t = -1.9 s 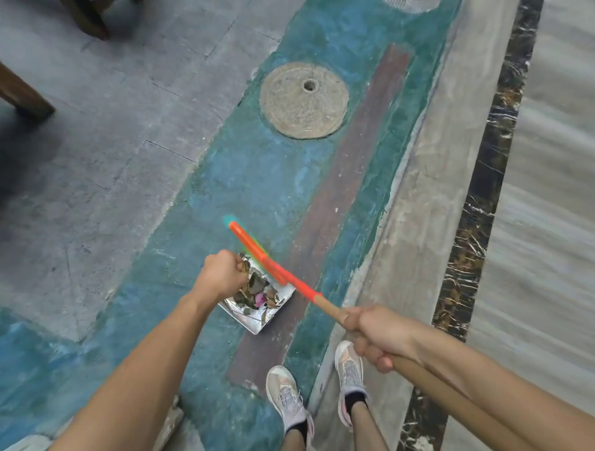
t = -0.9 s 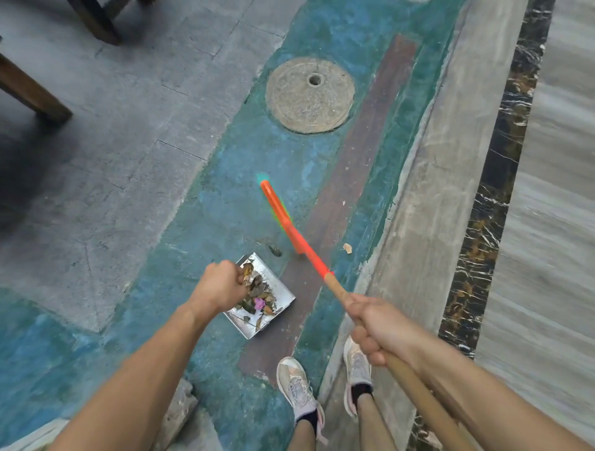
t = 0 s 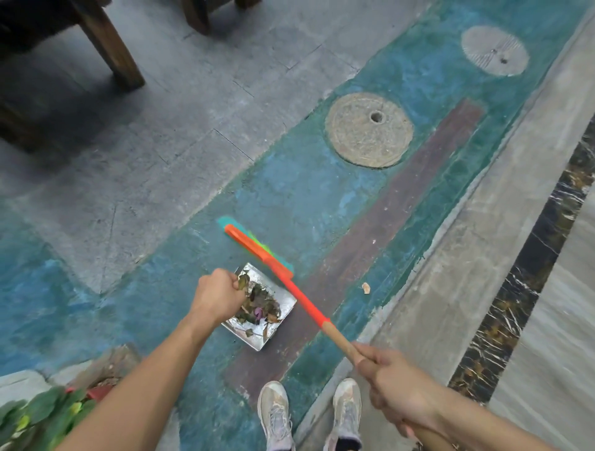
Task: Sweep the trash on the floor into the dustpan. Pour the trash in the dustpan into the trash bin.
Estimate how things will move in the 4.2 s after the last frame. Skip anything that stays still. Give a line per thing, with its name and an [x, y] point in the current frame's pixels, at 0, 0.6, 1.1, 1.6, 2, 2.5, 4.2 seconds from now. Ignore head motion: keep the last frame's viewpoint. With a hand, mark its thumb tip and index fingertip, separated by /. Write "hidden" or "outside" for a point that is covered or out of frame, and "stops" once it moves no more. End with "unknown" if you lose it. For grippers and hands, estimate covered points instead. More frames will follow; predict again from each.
orange broom with wooden handle: [324, 323] [294, 342] [401, 319] [425, 343] [449, 372] [411, 354] hidden
metal long-handled dustpan: [258, 308] [243, 323] [284, 314] [369, 303] [368, 304] [363, 302] hidden
pile of dry leaves and petals: [257, 307] [241, 317] [284, 318] [373, 313] [370, 302] [364, 294] hidden
left hand: [228, 292]/[226, 297] [219, 292]/[220, 299] [270, 296]/[271, 299] [367, 302]/[364, 302] [350, 285]/[351, 287] [335, 277]/[337, 280] unknown
right hand: [356, 348]/[335, 343] [325, 365]/[310, 363] [429, 360]/[415, 337] [438, 377]/[425, 372] [474, 426]/[459, 397] [427, 390]/[410, 367] unknown

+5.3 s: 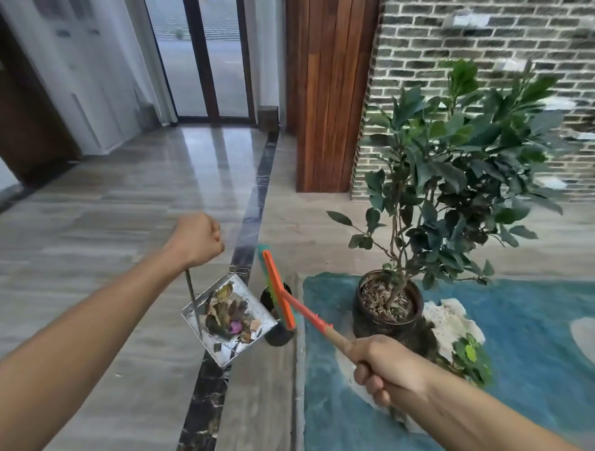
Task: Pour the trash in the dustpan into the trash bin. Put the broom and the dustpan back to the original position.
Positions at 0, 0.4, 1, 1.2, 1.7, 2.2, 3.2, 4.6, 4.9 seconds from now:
orange broom with wooden handle: [326, 328] [315, 292] [321, 291] [316, 288] [317, 283] [322, 287] [328, 291] [416, 311] outside
metal long-handled dustpan: [229, 319] [251, 259] [271, 254] [271, 252] [273, 257] [279, 262] [284, 264] [308, 302] outside
pile of dry leaves and petals: [230, 317] [250, 259] [275, 257] [277, 257] [276, 265] [280, 275] hidden hidden hidden
left hand: [216, 244]/[206, 246] [248, 237]/[248, 238] [269, 270]/[275, 272] [269, 265]/[276, 265] [260, 297]/[268, 295] [280, 322]/[280, 326] [286, 327]/[285, 332] [311, 164]/[298, 140] outside
right hand: [349, 360]/[340, 360] [328, 312]/[324, 314] [328, 302]/[324, 310] [325, 300]/[321, 306] [325, 294]/[319, 295] [331, 296]/[321, 291] [335, 302]/[327, 296] [410, 219]/[430, 251] outside

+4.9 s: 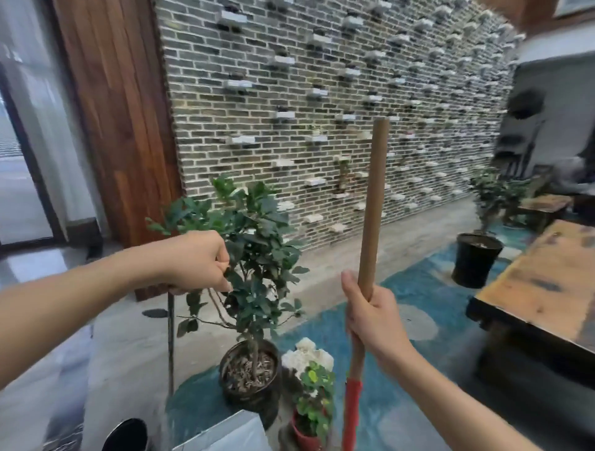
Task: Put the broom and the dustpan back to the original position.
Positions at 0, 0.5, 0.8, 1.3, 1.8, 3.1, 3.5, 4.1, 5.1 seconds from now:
orange broom with wooden handle: [353, 381] outside hidden hidden hidden hidden hidden outside outside
metal long-handled dustpan: [228, 437] outside outside hidden hidden hidden hidden outside outside
left hand: [230, 283]/[205, 267] outside outside unknown
right hand: [339, 272]/[354, 309] outside unknown

